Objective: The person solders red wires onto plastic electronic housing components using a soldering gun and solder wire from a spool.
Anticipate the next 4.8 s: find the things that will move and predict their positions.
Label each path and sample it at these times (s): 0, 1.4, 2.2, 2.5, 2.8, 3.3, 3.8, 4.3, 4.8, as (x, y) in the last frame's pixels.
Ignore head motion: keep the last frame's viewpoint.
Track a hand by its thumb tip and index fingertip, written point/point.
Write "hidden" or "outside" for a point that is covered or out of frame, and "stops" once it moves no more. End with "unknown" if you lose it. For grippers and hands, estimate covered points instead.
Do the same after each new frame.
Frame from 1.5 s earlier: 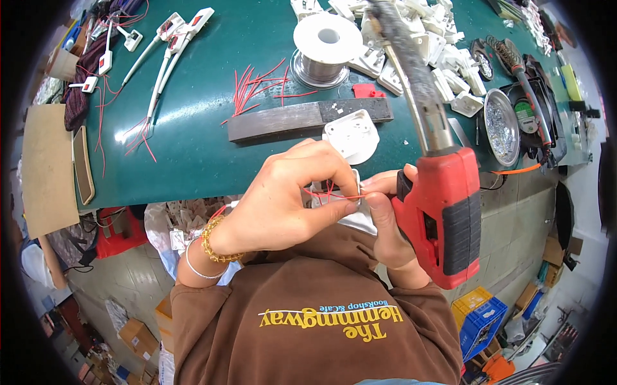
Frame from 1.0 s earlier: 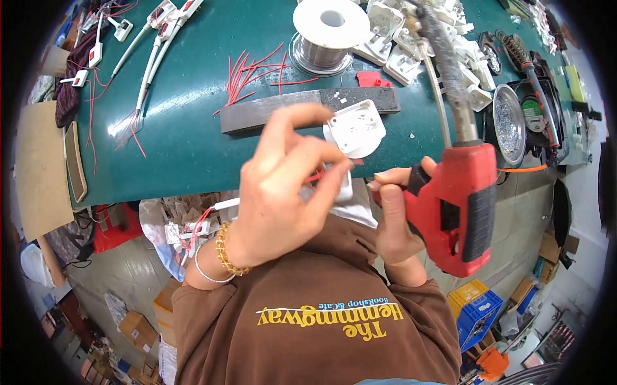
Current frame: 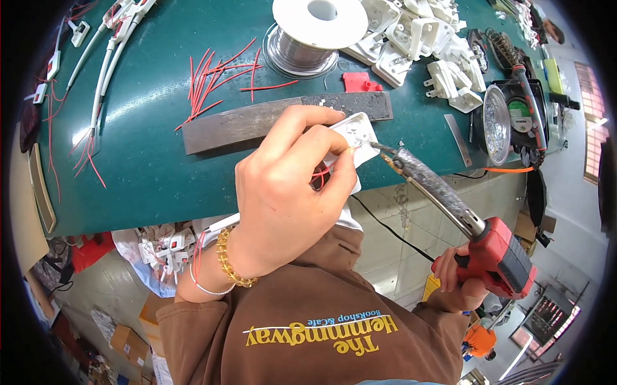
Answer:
red soldering gun: (490, 245) (502, 231) (530, 190) (541, 184) (536, 184) (535, 181) (528, 190) (544, 217) (511, 192)
white switch with cable and red wires: (333, 181) (361, 181) (350, 181) (351, 180) (350, 180) (349, 180) (361, 184) (348, 179) (334, 179)
right hand: (474, 304)/(458, 247) (482, 299)/(474, 231) (531, 262)/(508, 225) (541, 269)/(516, 215) (541, 261)/(517, 218) (541, 256)/(518, 217) (525, 273)/(518, 210) (532, 283)/(516, 222) (498, 240)/(472, 185)

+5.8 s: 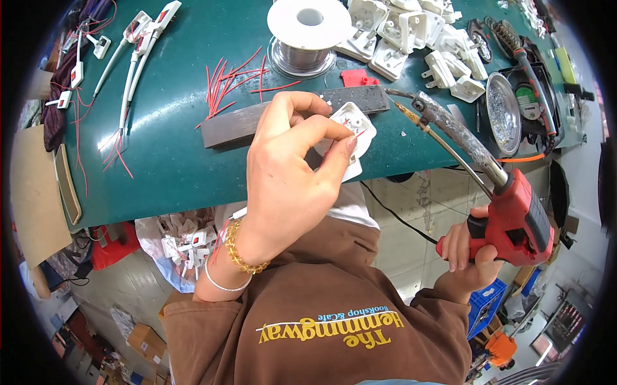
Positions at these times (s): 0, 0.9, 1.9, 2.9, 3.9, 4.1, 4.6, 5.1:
red soldering gun: (511, 207) (516, 215) (534, 241) (496, 78) (323, 142) (348, 138) (488, 165) (409, 132)
white switch with cable and red wires: (347, 169) (345, 164) (244, 208) (350, 169) hidden hidden hidden hidden
white plastic plug housing: (468, 90) (468, 90) (468, 90) (467, 96) hidden hidden (338, 139) (338, 139)
white switch with cable and red wires: (145, 41) (145, 41) (145, 41) (145, 41) (145, 41) (145, 41) (127, 57) (314, 212)
left hand: (345, 141)/(343, 132) (343, 141)/(336, 139) (345, 145)/(340, 141) (352, 159)/(336, 141) (160, 243)/(154, 237) (123, 97)/(114, 83) (102, 59)/(116, 46) (319, 186)/(319, 181)
right hand: (496, 255)/(472, 198) (483, 289)/(492, 229) (488, 272)/(508, 249) (480, 96)/(501, 82) (348, 134)/(335, 98) (357, 129)/(359, 98) (429, 162)/(452, 135) (337, 174)/(353, 139)

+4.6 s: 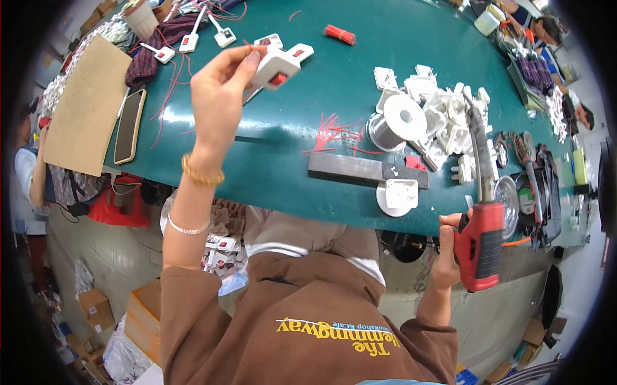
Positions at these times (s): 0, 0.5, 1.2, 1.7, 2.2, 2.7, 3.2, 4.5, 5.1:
red soldering gun: (482, 231) (437, 202) (470, 230) (490, 288) (493, 278) (497, 287) (494, 282) (499, 284) (493, 246)
white switch with cable and red wires: (276, 70) (365, 238) (366, 213) (372, 207) (376, 208) (377, 208) (378, 208) (371, 208) (367, 213)
left hand: (257, 57)/(267, 54) (378, 219)/(377, 217) (379, 215)/(380, 210) (381, 198)/(380, 193) (383, 199)/(382, 192) (384, 199)/(383, 193) (383, 197)/(382, 192) (377, 198)/(382, 191) (370, 210)/(374, 204)
right hand: (444, 225)/(462, 209) (386, 218)/(402, 198) (420, 225)/(426, 216) (473, 335)/(465, 286) (474, 318)/(467, 291) (475, 323)/(463, 305) (472, 319)/(468, 294) (473, 315)/(475, 271) (467, 269)/(460, 234)

